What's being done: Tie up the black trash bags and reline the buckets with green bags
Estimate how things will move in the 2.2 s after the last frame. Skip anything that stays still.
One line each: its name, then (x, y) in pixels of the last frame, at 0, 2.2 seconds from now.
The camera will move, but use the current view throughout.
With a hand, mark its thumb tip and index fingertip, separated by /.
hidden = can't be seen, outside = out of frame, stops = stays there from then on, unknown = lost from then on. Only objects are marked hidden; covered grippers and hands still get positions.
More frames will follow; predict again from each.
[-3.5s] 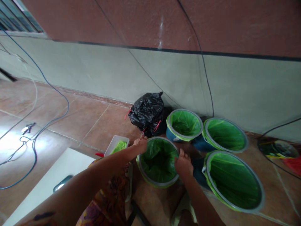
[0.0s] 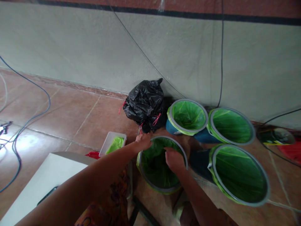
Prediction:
gray plastic rim ring: (163, 163) (164, 155)
blue bucket with green liner: (162, 165) (163, 156)
left hand: (151, 143)/(149, 137) (146, 146)/(145, 137)
right hand: (167, 153)/(165, 150) (159, 133)/(156, 132)

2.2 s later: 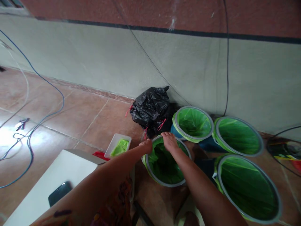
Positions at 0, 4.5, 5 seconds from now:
gray plastic rim ring: (168, 161) (163, 164) (162, 165)
blue bucket with green liner: (167, 162) (162, 164) (162, 166)
right hand: (164, 138)/(161, 137) (186, 165)/(184, 159) (186, 164)/(185, 159)

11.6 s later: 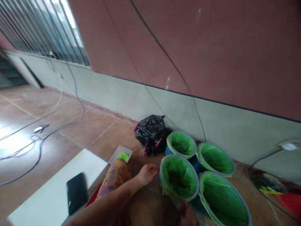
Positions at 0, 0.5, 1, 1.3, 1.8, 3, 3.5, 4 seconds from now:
black smartphone: (77, 193) (77, 193) (77, 193) (75, 195) (73, 193) (136, 189) (136, 193) (137, 194)
left hand: (156, 172)/(158, 172) (82, 220)/(84, 217) (70, 222)/(73, 217) (62, 223)/(68, 218) (53, 205)/(75, 203) (121, 178)/(143, 202) (125, 181)/(144, 206) (127, 182)/(145, 203)

